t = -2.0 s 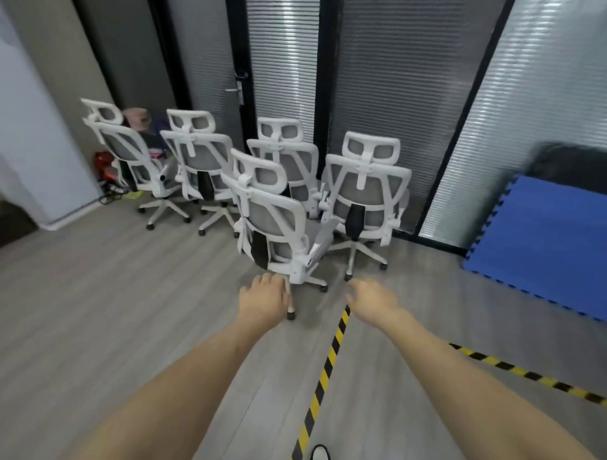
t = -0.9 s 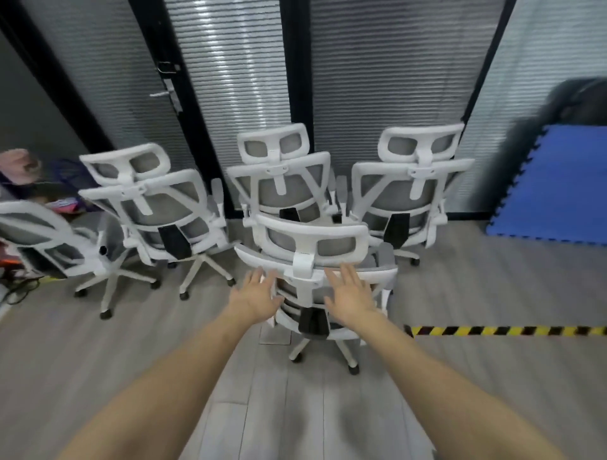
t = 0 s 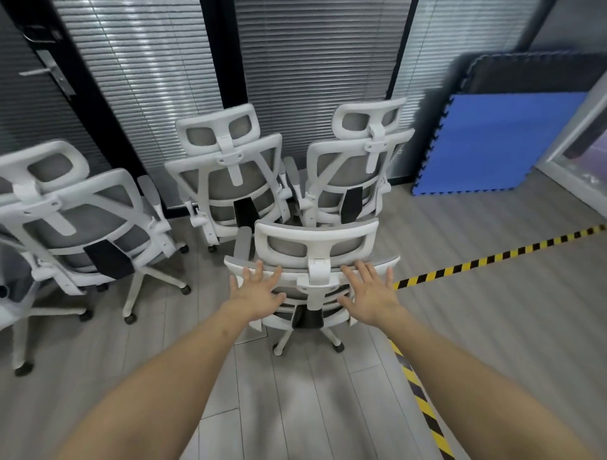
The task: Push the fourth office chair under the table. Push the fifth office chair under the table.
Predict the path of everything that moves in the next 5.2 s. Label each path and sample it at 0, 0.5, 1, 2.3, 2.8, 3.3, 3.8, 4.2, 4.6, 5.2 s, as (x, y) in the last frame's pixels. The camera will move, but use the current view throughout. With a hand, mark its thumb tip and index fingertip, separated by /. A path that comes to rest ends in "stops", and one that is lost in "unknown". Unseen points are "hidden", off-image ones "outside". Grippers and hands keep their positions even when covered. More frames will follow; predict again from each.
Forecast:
white mesh office chair: (311, 285) (362, 303) (452, 311) outside outside outside outside outside outside hidden
left hand: (283, 292)/(279, 265) (345, 320)/(341, 284) (438, 315)/(441, 279) outside outside outside outside outside outside outside
right hand: (339, 292)/(345, 262) (401, 321)/(412, 291) (501, 338)/(518, 311) outside outside outside outside outside outside outside

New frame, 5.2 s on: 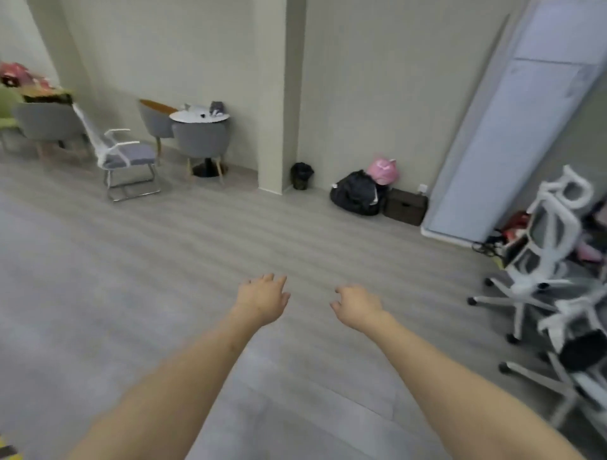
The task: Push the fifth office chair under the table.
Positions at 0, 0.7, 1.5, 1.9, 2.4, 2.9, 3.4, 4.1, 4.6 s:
white mesh office chair: (543, 247) (543, 247) (543, 247) (545, 245) (544, 256) (522, 252) (476, 240) (421, 234) (377, 229)
left hand: (289, 291)/(283, 276) (433, 183)/(432, 179) (497, 170)/(497, 170) (527, 178)/(533, 179) (540, 185)/(554, 185) (514, 181)/(527, 181) (471, 171)/(484, 174) (425, 165)/(438, 169) (394, 165)/(404, 166)
right hand: (332, 300)/(341, 294) (461, 201)/(468, 204) (521, 179)/(527, 183) (541, 189)/(559, 189) (543, 197)/(562, 195) (516, 193)/(534, 192) (464, 179)/(479, 179) (411, 170)/(418, 171) (377, 167)/(375, 168)

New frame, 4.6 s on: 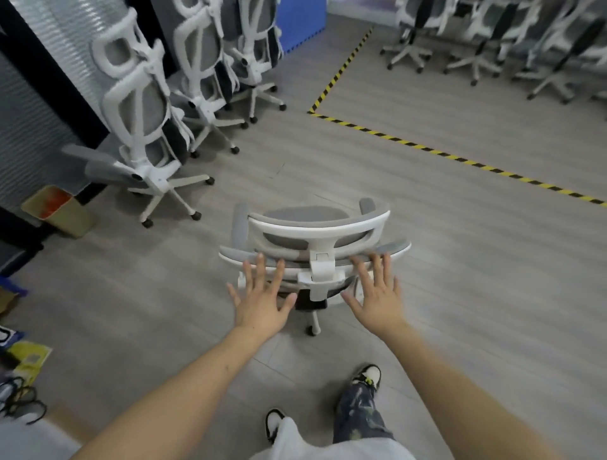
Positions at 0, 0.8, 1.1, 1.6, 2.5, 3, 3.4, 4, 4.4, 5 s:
white mesh office chair: (316, 270) (438, 234) (485, 207) (558, 166) outside outside outside outside outside outside
left hand: (293, 293)/(280, 260) (440, 230)/(432, 199) (486, 193)/(485, 167) (556, 147)/(558, 129) outside outside outside outside outside outside
right hand: (345, 290)/(357, 259) (482, 251)/(510, 225) (521, 216)/(554, 195) (595, 167)/outside outside outside outside outside outside outside

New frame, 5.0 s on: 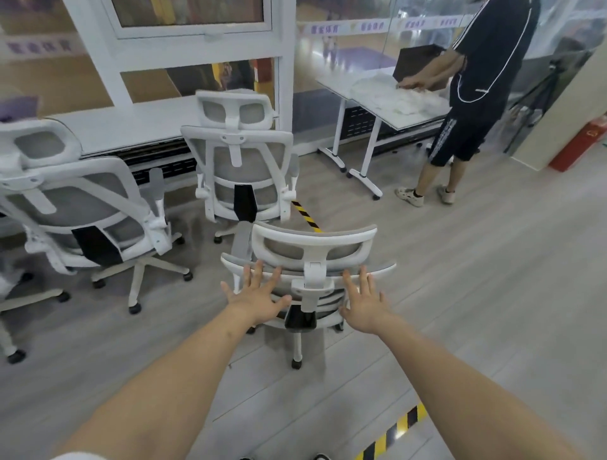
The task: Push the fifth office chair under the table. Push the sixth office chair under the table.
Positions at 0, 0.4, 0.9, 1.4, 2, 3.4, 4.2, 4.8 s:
white mesh office chair: (307, 285) (307, 275) (319, 260) stops
left hand: (290, 296)/(279, 266) (307, 286)/(292, 259) outside unknown
right hand: (340, 304)/(347, 270) (358, 293)/(360, 261) (197, 416)/(201, 391) unknown

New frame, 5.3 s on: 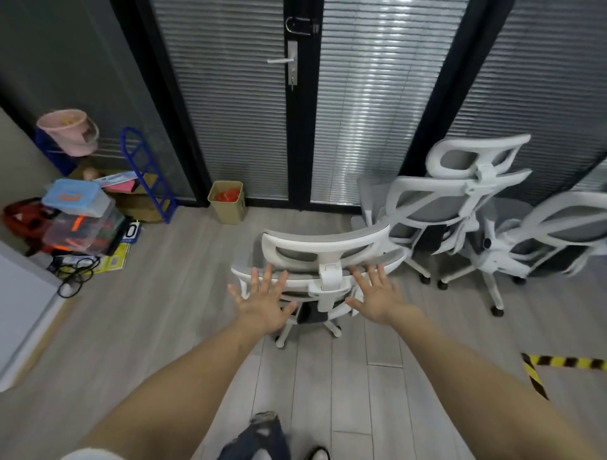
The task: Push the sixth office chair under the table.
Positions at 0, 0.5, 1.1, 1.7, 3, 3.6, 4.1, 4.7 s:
white mesh office chair: (320, 283) (323, 366) outside outside hidden hidden hidden hidden
left hand: (294, 300)/(283, 270) (273, 411)/(273, 358) outside outside unknown
right hand: (346, 297)/(352, 266) (341, 427)/(363, 384) outside outside unknown

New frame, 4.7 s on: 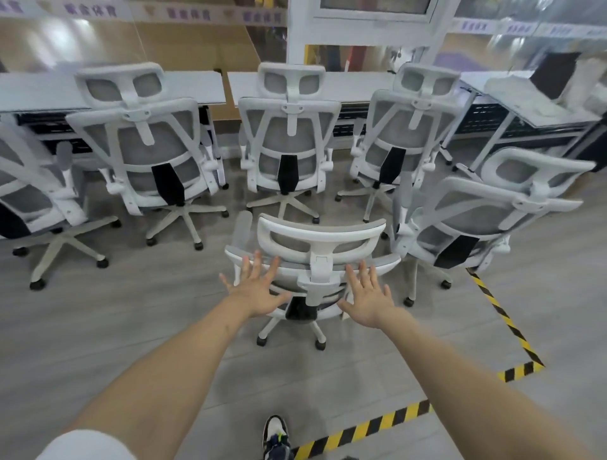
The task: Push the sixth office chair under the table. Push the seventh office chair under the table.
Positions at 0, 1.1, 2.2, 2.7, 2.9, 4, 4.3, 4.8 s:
white mesh office chair: (311, 280) (336, 225) hidden hidden hidden hidden hidden hidden
left hand: (293, 294)/(278, 258) (296, 254)/(282, 251) unknown
right hand: (339, 300)/(349, 267) (344, 254)/(344, 247) unknown

